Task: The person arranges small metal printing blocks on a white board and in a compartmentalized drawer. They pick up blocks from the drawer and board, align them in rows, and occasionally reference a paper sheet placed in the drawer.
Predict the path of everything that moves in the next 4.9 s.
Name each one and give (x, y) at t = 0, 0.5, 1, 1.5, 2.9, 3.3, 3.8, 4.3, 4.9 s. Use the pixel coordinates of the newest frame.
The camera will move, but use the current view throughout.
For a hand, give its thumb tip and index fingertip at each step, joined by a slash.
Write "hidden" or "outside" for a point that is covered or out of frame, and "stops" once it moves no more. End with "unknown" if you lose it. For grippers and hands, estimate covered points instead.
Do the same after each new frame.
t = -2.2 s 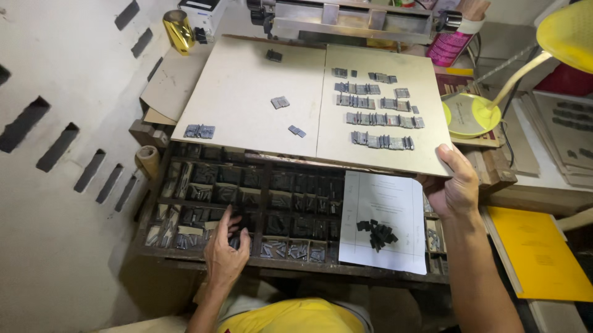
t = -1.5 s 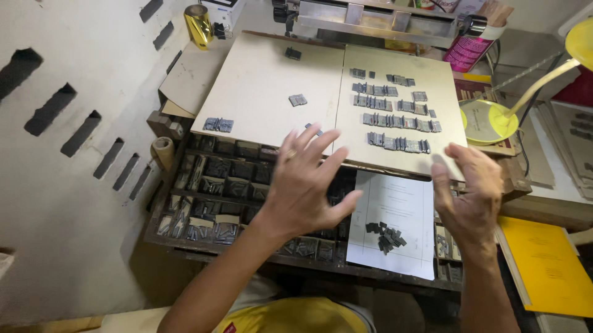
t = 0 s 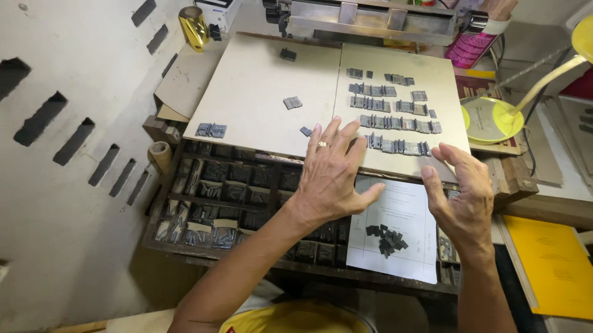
left hand: (382, 189)/(363, 144) (387, 183)/(370, 159) (370, 171)/(367, 125) (307, 149)/(321, 147) (366, 144)/(379, 143) (357, 138)/(362, 140) (357, 140)/(359, 136) (366, 136)/(382, 142) (351, 136)/(367, 121)
right hand: (426, 172)/(436, 149) (423, 171)/(430, 149) (424, 172)/(432, 150) (430, 164)/(433, 148) (420, 157)/(412, 142) (420, 152)/(413, 141) (422, 150)/(415, 141) (429, 148)/(417, 131) (443, 161)/(441, 135)

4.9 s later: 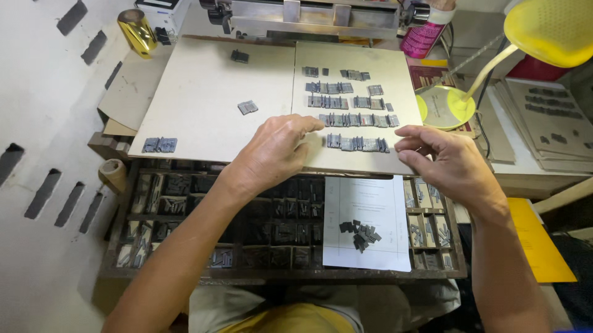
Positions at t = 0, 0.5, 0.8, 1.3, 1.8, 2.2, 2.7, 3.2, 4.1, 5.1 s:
row of metal type: (358, 143) (358, 143) (356, 146) (358, 145) (356, 140) (352, 144) (352, 144) (347, 143) (292, 122) (298, 128)
left hand: (308, 141)/(323, 124) (311, 144)/(338, 132) (320, 145)/(341, 136) (348, 152)/(348, 144) (348, 140)/(344, 134) (243, 105)/(260, 89) (255, 110)/(257, 112) (267, 132)/(278, 116) (247, 114)/(266, 119) (264, 121)/(277, 119)
right hand: (399, 158)/(396, 132) (392, 148)/(379, 120) (387, 151)/(372, 120) (370, 157)/(364, 138) (354, 149)/(353, 138) (380, 153)/(375, 129) (379, 152)/(378, 136) (373, 156)/(369, 134) (311, 135)/(309, 118) (314, 143)/(312, 122)

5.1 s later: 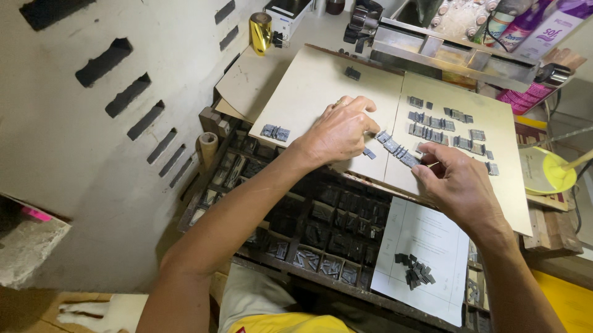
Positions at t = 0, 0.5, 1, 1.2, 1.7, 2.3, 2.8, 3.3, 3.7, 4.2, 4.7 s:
row of metal type: (398, 151) (397, 150) (394, 148) (390, 146) (368, 127) (345, 85) (344, 86) (343, 83) (344, 85) stops
small flat metal spacer: (366, 152) (366, 152) (366, 152) (366, 152) (366, 152) (366, 152) (366, 152) (366, 152) (362, 148) (374, 93) (369, 93)
left hand: (366, 136)/(377, 137) (357, 144)/(375, 144) (357, 140)/(377, 137) (352, 135)/(376, 134) (341, 110)/(347, 109) (316, 75)/(312, 75) (309, 78)/(315, 82) (306, 73)/(316, 68) (314, 85)/(326, 81) (310, 91)/(315, 89) (313, 89)/(321, 87)
right hand: (416, 168)/(416, 148) (417, 169)/(417, 148) (414, 167)/(415, 147) (407, 165)/(408, 143) (386, 143)/(388, 126) (364, 101)/(361, 82) (373, 92)/(361, 82) (391, 120)/(379, 114) (370, 151)/(365, 147) (379, 96)/(377, 92) (376, 91)/(371, 87)

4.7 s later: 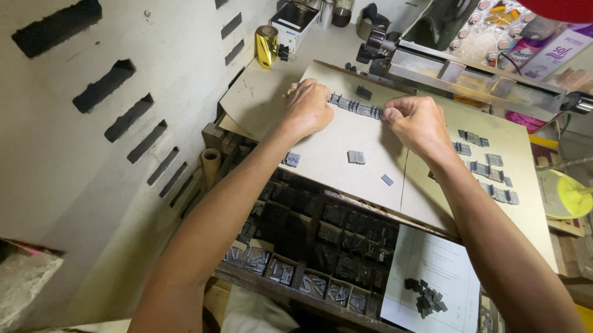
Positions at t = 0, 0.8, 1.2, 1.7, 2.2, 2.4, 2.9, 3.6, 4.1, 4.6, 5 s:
thin metal type piece: hidden hidden hidden hidden hidden hidden hidden (473, 325) (368, 318) hidden hidden
left hand: (321, 108)/(329, 105) (231, 223)/(232, 211) (231, 228)/(236, 213) (273, 269)/(272, 270) (294, 265)/(291, 263) (287, 266)/(284, 263) (297, 292)/(303, 283) (353, 324)/(357, 306) (361, 319)/(369, 303) (387, 324)/(398, 316) (394, 332)/(413, 327)
right hand: (389, 112)/(383, 107) (425, 291)/(421, 287) (435, 306)/(433, 298) (433, 304)/(428, 297) (456, 309)/(456, 304) (487, 324)/(491, 318) (515, 324)/(511, 315) (475, 331)/(480, 328) outside/(417, 327) outside/(421, 321) outside/(411, 318)

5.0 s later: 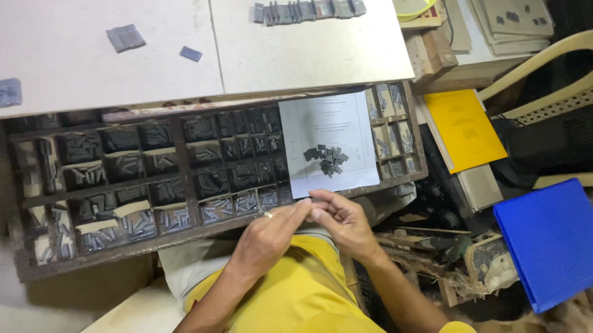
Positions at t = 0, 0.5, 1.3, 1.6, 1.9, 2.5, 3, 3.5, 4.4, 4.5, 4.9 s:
thin metal type piece: hidden hidden (369, 173) (349, 188) (338, 190) (305, 182) hidden hidden hidden hidden hidden
left hand: (296, 217)/(308, 203) (271, 195)/(275, 189) (322, 199)/(333, 194) (331, 193)/(339, 184) (332, 193)/(334, 178) (312, 184)/(311, 163) (299, 170)/(300, 157) (297, 175)/(299, 162) (297, 173)/(300, 163) (296, 175)/(300, 163) (299, 181)/(307, 171)
right hand: (315, 215)/(309, 193) (411, 142)/(410, 131) (375, 172)/(378, 165) (353, 190)/(357, 185) (345, 191)/(346, 184) (374, 156)/(376, 144) (364, 156)/(365, 145) (339, 106)/(335, 96) (365, 99)/(368, 105) (361, 101)/(369, 101) (361, 94)/(367, 87)

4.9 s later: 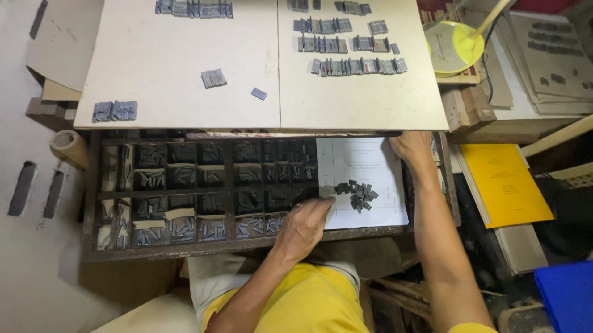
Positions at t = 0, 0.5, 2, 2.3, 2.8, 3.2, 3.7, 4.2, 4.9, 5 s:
thin metal type piece: hidden hidden (348, 205) (342, 217) (342, 223) (342, 228) hidden hidden hidden hidden
left hand: (328, 212)/(336, 204) (325, 214)/(335, 203) (327, 215)/(327, 201) (335, 220)/(333, 203) (334, 224)/(337, 209) (339, 228)/(340, 213) (327, 219)/(332, 215) (322, 214)/(326, 210) (346, 238)/(351, 227) (339, 228)/(342, 219)
right hand: (395, 139)/(401, 133) (376, 154)/(378, 154) (352, 208)/(356, 197) (351, 218)/(351, 211) (353, 222)/(345, 221) (356, 228)/(346, 223) (412, 192)/(414, 188) (431, 180)/(429, 177) (368, 226)/(368, 217) (362, 222)/(358, 214)

